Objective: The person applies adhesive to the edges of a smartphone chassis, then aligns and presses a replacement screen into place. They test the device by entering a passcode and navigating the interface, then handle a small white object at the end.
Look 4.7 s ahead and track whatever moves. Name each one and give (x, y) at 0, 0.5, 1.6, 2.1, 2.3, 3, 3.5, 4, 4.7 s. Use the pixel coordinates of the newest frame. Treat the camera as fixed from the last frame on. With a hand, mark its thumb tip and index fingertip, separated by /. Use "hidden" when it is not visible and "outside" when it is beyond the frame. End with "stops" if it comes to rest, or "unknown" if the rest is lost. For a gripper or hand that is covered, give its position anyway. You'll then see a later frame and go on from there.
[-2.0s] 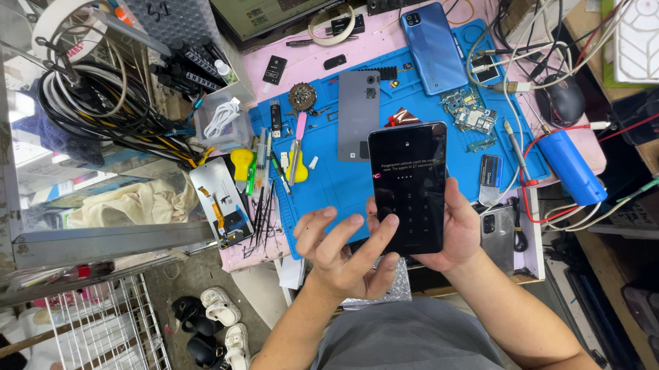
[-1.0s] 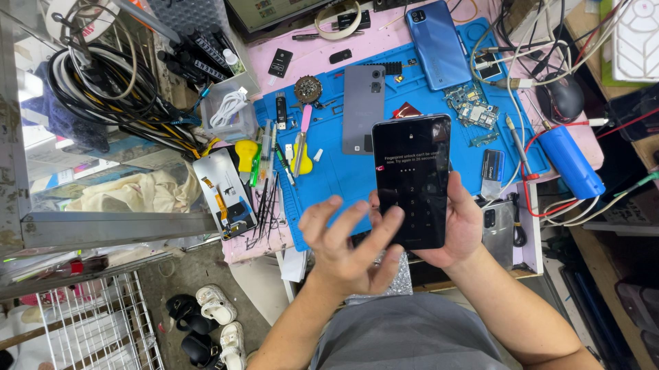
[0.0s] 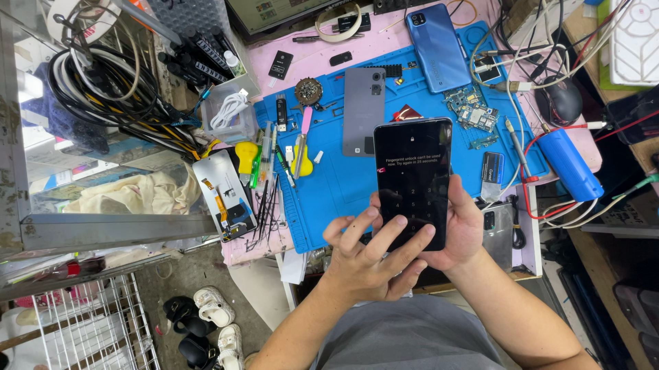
left hand: (424, 262)/(431, 234) (394, 235)/(393, 200) (401, 239)/(400, 203) (399, 241)/(403, 202) (404, 239)/(406, 203) (410, 237)/(413, 201) (384, 255)/(387, 219) (366, 244)/(348, 248) (405, 220)/(407, 191)
right hand: (460, 173)/(389, 174) (458, 177)/(396, 173) (461, 175)/(398, 168) (460, 175)/(402, 166) (458, 175)/(403, 166) (460, 176)/(403, 172) (464, 174)/(394, 172) (451, 178)/(385, 179) (444, 181)/(401, 174)

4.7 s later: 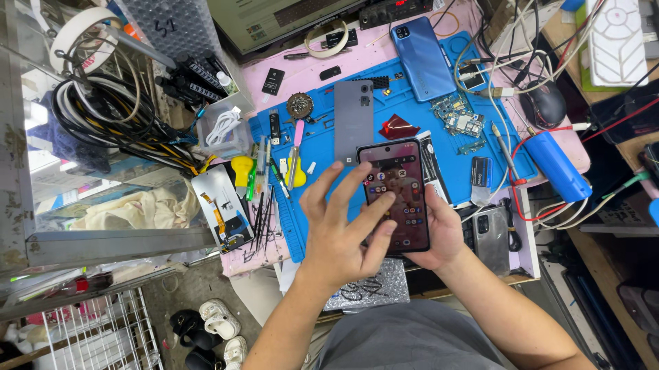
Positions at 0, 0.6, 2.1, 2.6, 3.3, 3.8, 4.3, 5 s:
black smartphone with lit screen: (395, 196) (391, 194) (382, 197) stops
left hand: (391, 224)/(391, 197) (388, 234)/(389, 203) (380, 232)/(384, 207) (360, 222)/(371, 194) (355, 242)/(369, 221) (381, 218)/(384, 185) (383, 235)/(387, 204) (382, 236)/(385, 203)
right hand: (432, 185)/(389, 180) (432, 183)/(382, 178) (413, 183)/(374, 179) stops

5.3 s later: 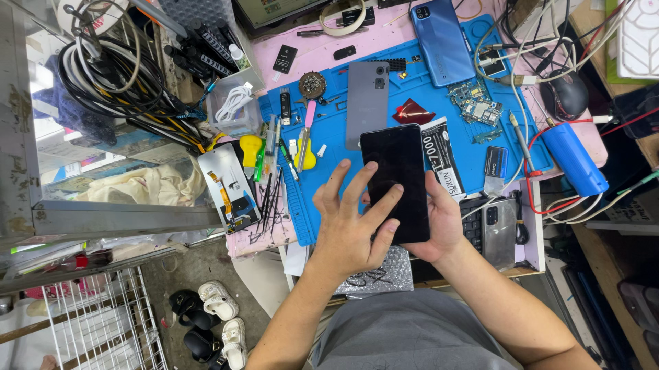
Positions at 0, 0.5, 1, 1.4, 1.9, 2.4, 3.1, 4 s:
black smartphone with lit screen: (396, 185) (397, 186) (396, 189) (395, 190) (408, 171) (411, 172) (410, 171) (400, 184)
left hand: (395, 222)/(401, 192) (397, 224)/(402, 194) (394, 208)/(398, 178) (391, 206)/(397, 178) (391, 233)/(399, 210) (374, 215)/(368, 174) (401, 245)/(405, 219) (391, 198)/(392, 168)
right hand: (432, 172)/(384, 170) (434, 175)/(387, 169) (431, 178)/(392, 173) (430, 176)/(390, 172) (447, 159)/(397, 151) (451, 159)/(398, 155) (453, 160)/(400, 152) (437, 171)/(396, 166)

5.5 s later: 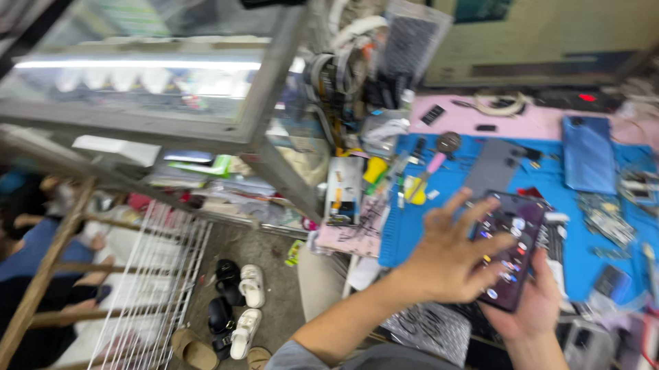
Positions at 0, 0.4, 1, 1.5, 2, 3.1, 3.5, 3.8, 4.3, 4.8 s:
black smartphone with lit screen: (509, 251) (497, 254) (507, 259) (512, 253) (509, 249) (507, 251) (514, 257) (512, 266) (511, 259) (507, 282)
left hand: (500, 267)/(505, 237) (511, 275)/(524, 242) (508, 272)/(518, 241) (492, 283)/(500, 255) (487, 265)/(491, 236) (503, 266)/(513, 237) (479, 197)/(489, 183) (499, 213)/(502, 216) (498, 195)/(475, 212) (504, 266)/(472, 272)
right hand: (541, 253)/(504, 230) (538, 256)/(499, 237) (550, 263)/(506, 244) (561, 258)/(506, 234) (553, 255)/(506, 235) (552, 254)/(510, 234) (562, 258)/(502, 234) (558, 266)/(500, 243) (520, 263)/(508, 257) (512, 288)/(498, 273)

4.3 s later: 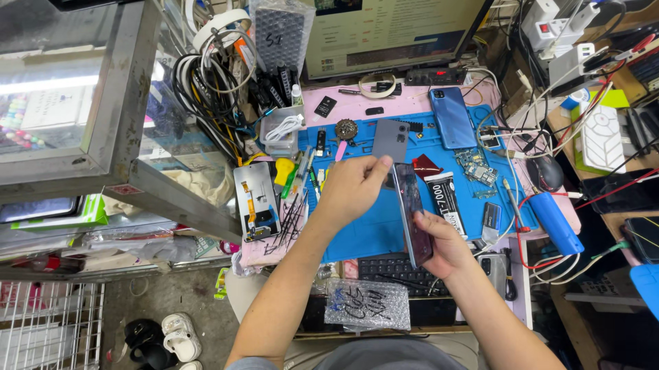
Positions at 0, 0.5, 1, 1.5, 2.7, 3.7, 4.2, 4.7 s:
black smartphone with lit screen: (413, 215) (413, 234) (422, 277) (418, 285) (421, 218) (427, 209) stops
T-7000 glue tube: (446, 205) (446, 205) (446, 205) (446, 205) (446, 205) (371, 237) (383, 243) (384, 246)
small white glue cap: (344, 181) (344, 181) (344, 181) (344, 181) (357, 179) (406, 225) (407, 230) (406, 237)
left hand: (387, 161)/(375, 181) (406, 220)/(384, 234) (352, 202)/(350, 193) (395, 214)/(403, 200) (344, 184)/(343, 177) (386, 244)/(369, 231) (392, 248)/(379, 235) (388, 250)/(380, 236)
right hand: (420, 215)/(410, 214) (419, 237)/(406, 230) (424, 279)/(414, 271) (426, 293)/(414, 282) (423, 224)/(437, 206) (409, 226)/(409, 215) (410, 234)/(412, 220) (409, 240)/(410, 228)

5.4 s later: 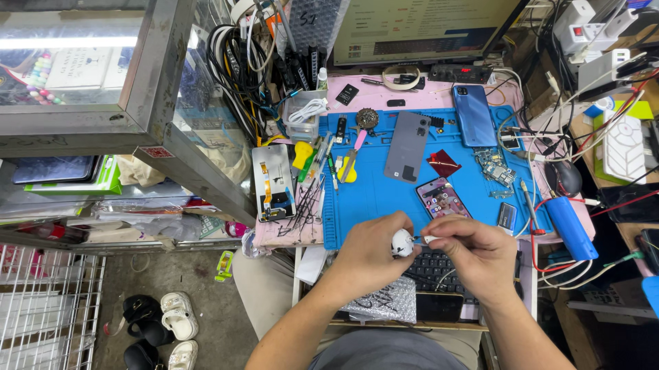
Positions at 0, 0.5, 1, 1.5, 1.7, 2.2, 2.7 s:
T-7000 glue tube: (402, 244) (399, 243) (407, 242) (408, 244) (408, 243) (410, 249) (353, 238)
small white glue cap: (430, 239) (446, 238) (443, 235) (445, 237) (445, 236) (427, 246) (434, 246)
left hand: (417, 253)/(407, 236) (418, 246)/(406, 231) (426, 250)/(418, 232) (424, 251)/(418, 231) (425, 252)/(419, 232) (414, 255)/(415, 232) (400, 246)/(409, 236)
right hand: (434, 240)/(435, 235) (453, 236)/(456, 227) (447, 234)/(443, 225) (448, 237)/(446, 227) (450, 235)/(446, 224) (436, 245)/(436, 238) (438, 259)/(442, 247)

